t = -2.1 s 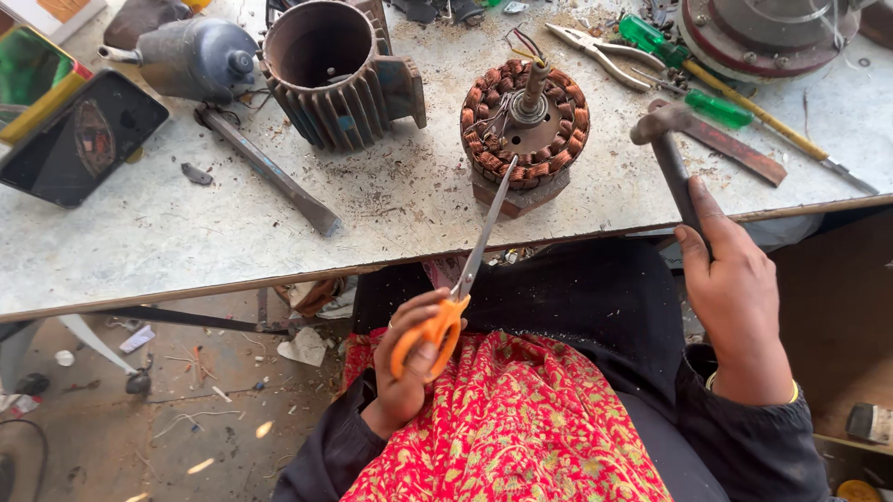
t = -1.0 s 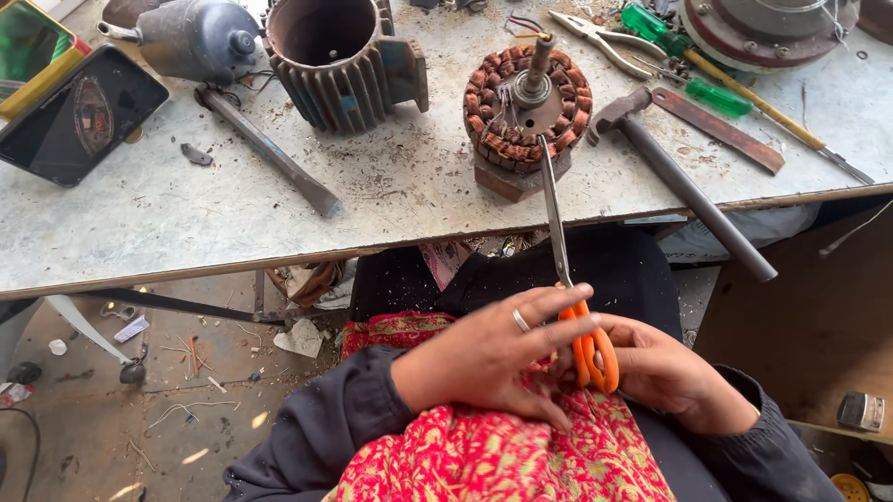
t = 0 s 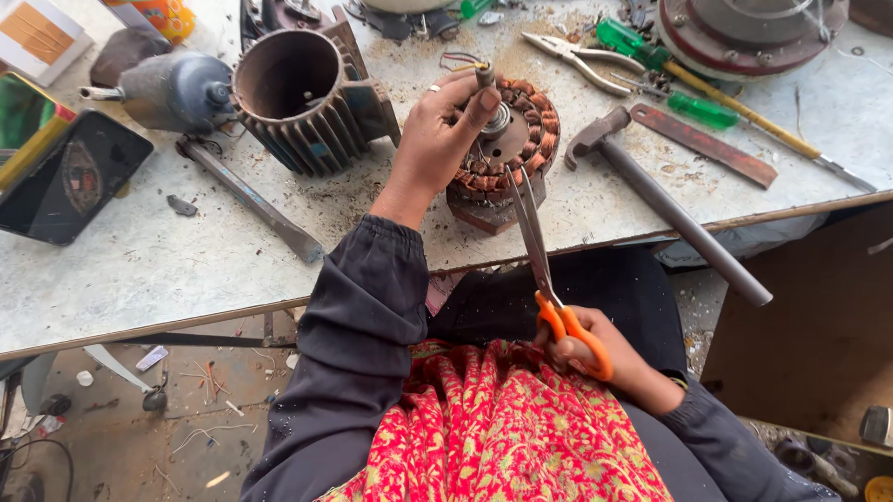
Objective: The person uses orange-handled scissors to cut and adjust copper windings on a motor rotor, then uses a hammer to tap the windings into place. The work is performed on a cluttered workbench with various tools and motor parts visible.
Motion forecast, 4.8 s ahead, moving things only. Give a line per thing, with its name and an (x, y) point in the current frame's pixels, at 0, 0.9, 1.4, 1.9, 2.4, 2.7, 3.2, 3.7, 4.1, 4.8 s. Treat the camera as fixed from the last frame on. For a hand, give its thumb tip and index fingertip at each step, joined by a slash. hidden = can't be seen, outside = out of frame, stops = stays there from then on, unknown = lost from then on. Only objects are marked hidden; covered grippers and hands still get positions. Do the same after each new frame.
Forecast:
orange-handled scissors: (547, 289) (602, 320) (614, 310) (614, 295) (579, 305) (565, 298) (606, 294) (567, 303) (555, 290) (607, 291)
motor rotor with copper windings: (500, 131) (498, 143) (505, 141) (507, 141) (505, 148) stops
left hand: (494, 100)/(496, 82) (506, 124)/(514, 93) (516, 124)/(514, 100) (541, 127)/(511, 97) (547, 117)/(525, 103) (545, 113)/(530, 95) (546, 110)/(530, 82) (536, 96)/(523, 98) (530, 90)/(517, 89) (538, 107)/(516, 112)
right hand: (560, 348)/(545, 331) (623, 401)/(586, 373) (716, 379)/(620, 381) (734, 332)/(640, 383) (630, 358)/(579, 365) (602, 346)/(557, 337) (689, 341)/(631, 370) (573, 359)/(560, 340) (555, 340)/(547, 325) (619, 359)/(610, 346)

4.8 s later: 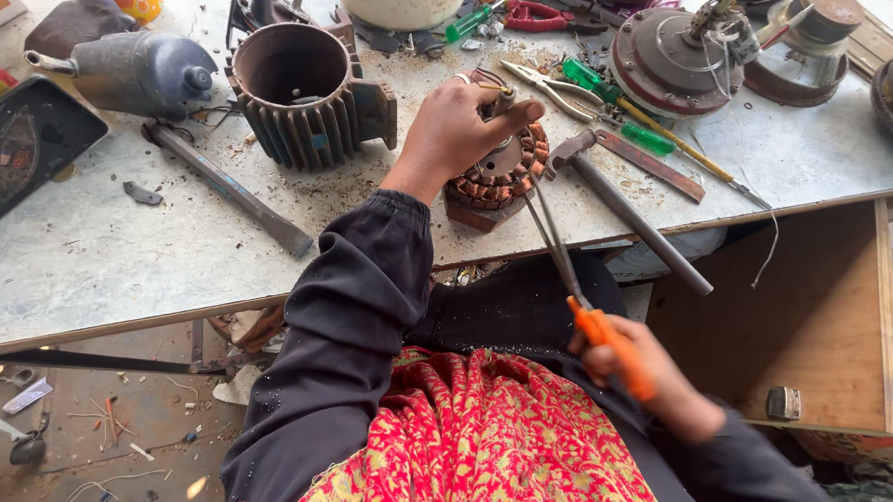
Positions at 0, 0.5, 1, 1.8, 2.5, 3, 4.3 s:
orange-handled scissors: (576, 291) (534, 294) (615, 282) (586, 289) (615, 268) (598, 292) (598, 306)
left hand: (538, 119)/(504, 126) (543, 134)/(502, 124) (535, 118)/(508, 114) (543, 128)/(502, 127) (529, 123)/(497, 131) (539, 139)/(507, 119) (526, 133)/(509, 110)
right hand: (591, 351)/(577, 343) (528, 353)/(523, 321) (703, 320)/(628, 329) (600, 357)/(594, 346) (688, 291)/(641, 325) (657, 337)/(611, 354) (700, 346)/(626, 389)

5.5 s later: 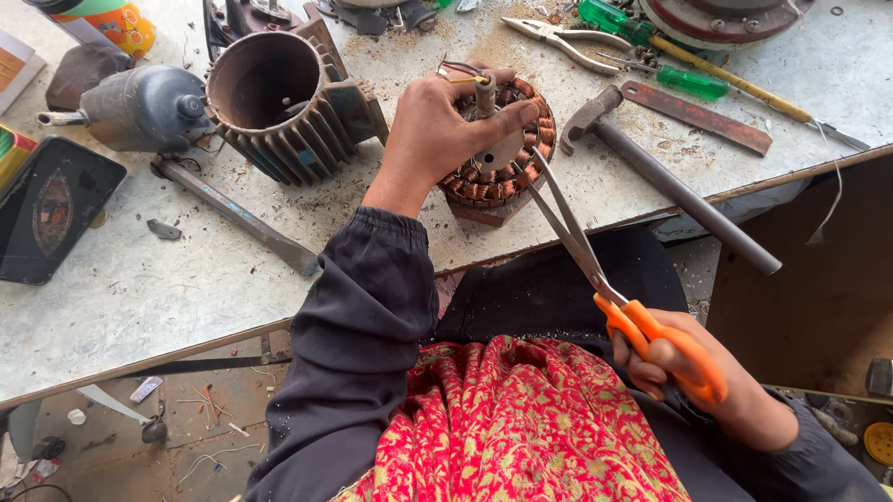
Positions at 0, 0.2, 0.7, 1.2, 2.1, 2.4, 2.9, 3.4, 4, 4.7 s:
orange-handled scissors: (603, 283) (607, 283) (604, 273) (607, 277) (677, 259) (667, 278) (679, 268) (674, 272) (600, 308) (634, 280)
motor rotor with copper windings: (493, 139) (496, 137) (496, 138) (497, 138) (494, 134) (497, 140) (524, 139) (515, 147) (512, 164) (518, 148)
left hand: (535, 122)/(507, 94) (526, 106)/(508, 79) (524, 100)/(510, 75) (533, 104)/(512, 91) (530, 98)/(511, 113) (528, 106)/(515, 101) (545, 102)/(531, 96) (545, 124)/(528, 115) (538, 145)/(532, 125) (538, 122)/(541, 97)
right hand: (659, 342)/(616, 352) (634, 359)/(626, 345) (701, 313)/(628, 350) (635, 329)/(626, 345) (746, 321)/(739, 331) (732, 355)/(733, 355) (647, 335)/(653, 327) (662, 320)/(655, 311) (631, 380)/(597, 344) (686, 358)/(672, 345)

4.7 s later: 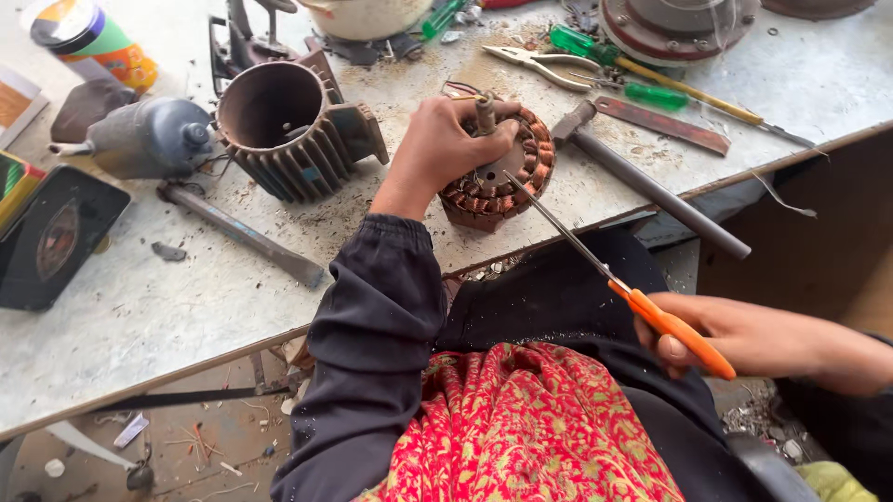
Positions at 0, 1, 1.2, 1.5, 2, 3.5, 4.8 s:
orange-handled scissors: (611, 278) (611, 284) (577, 281) (545, 327) (630, 301) (630, 304) (633, 279)
motor rotor with copper windings: (495, 158) (486, 163) (484, 163) (472, 165) (473, 167) (476, 163) (486, 165)
left hand: (513, 132)/(514, 110) (498, 134)/(502, 117) (493, 133)/(499, 114) (484, 137)/(493, 117) (482, 135)/(484, 114) (494, 128)/(489, 109) (506, 126)/(495, 126)
right hand: (665, 347)/(651, 337) (676, 338)/(644, 344) (603, 348)/(586, 323) (552, 369)/(548, 340) (670, 375)/(626, 355) (749, 314)/(679, 389) (690, 316)/(678, 348)

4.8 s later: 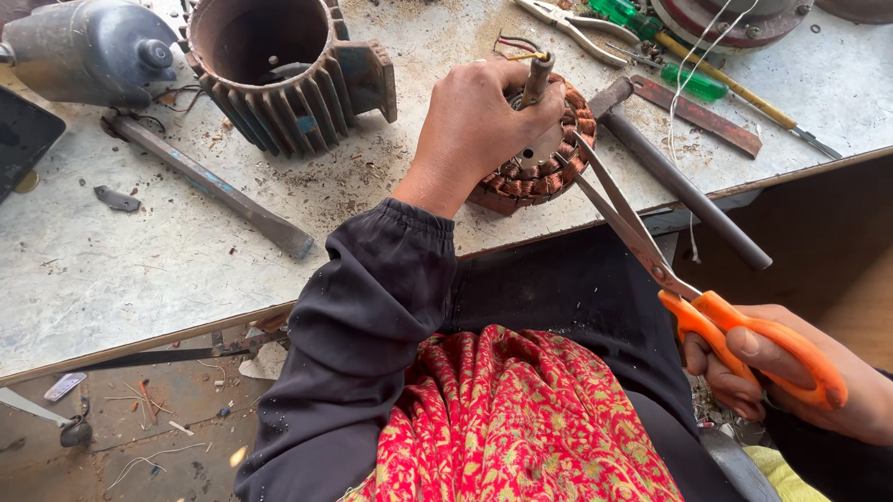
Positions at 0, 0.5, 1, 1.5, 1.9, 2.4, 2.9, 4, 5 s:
orange-handled scissors: (666, 278) (654, 268) (657, 279) (625, 302) (522, 333) (420, 302) (399, 300) (399, 275) (425, 311)
metal claw hammer: (668, 173) (668, 173) (668, 173) (668, 173) (668, 173) (668, 173) (642, 148) (638, 156) (675, 214)
left hand: (562, 93)/(545, 91) (567, 85)/(544, 90) (591, 100)/(547, 102) (579, 100)/outside outside/(557, 459) (359, 363)/(348, 334) (345, 358)/(347, 344) (280, 331)/(321, 326) (323, 382)/(354, 399)
right hand: (729, 324)/(702, 353) (756, 296)/(698, 363) (684, 341)/(692, 351) (651, 368)/(627, 379) (539, 413)/(487, 394) (563, 333)/(551, 282) (652, 193)/(661, 166) (656, 189)/(659, 169) (663, 256)/(680, 200)

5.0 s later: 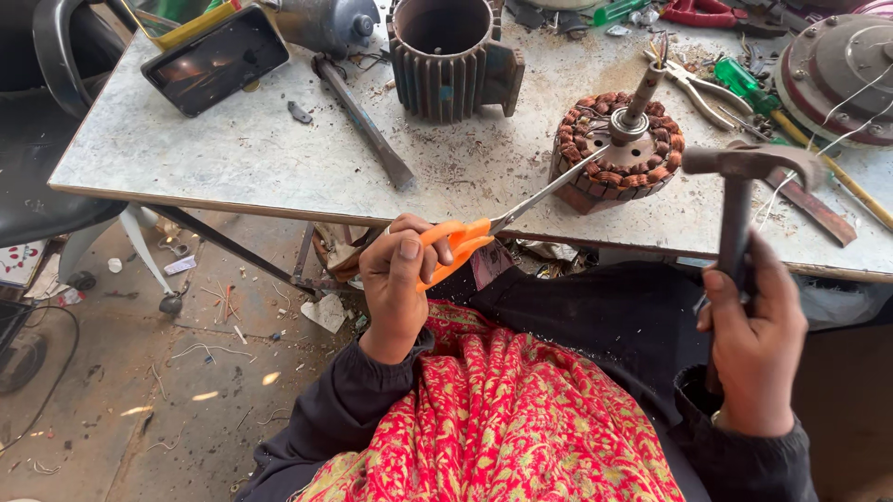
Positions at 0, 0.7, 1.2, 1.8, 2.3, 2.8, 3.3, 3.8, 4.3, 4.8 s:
orange-handled scissors: (500, 223) (505, 233) (496, 232) (510, 227) stops
metal claw hammer: (734, 237) (752, 231) (732, 246) (733, 249) (720, 211) (818, 202) outside outside (814, 202) (679, 199)
left hand: (413, 237)/(421, 277) (446, 256)/(459, 283) (415, 243)/(431, 280) (436, 248)/(439, 284) (441, 257)/(442, 289) (442, 265)/(452, 286) (439, 266)/(440, 289) stops
right hand: (712, 271)/(742, 228) (699, 259)/(737, 203) (704, 290)/(756, 242) (722, 290)/(765, 236) (717, 257)/(742, 200) (757, 264)/(811, 206) (815, 270)/(861, 228) (765, 248)/(804, 196) (742, 236)/(797, 197) (665, 235)/(688, 203)

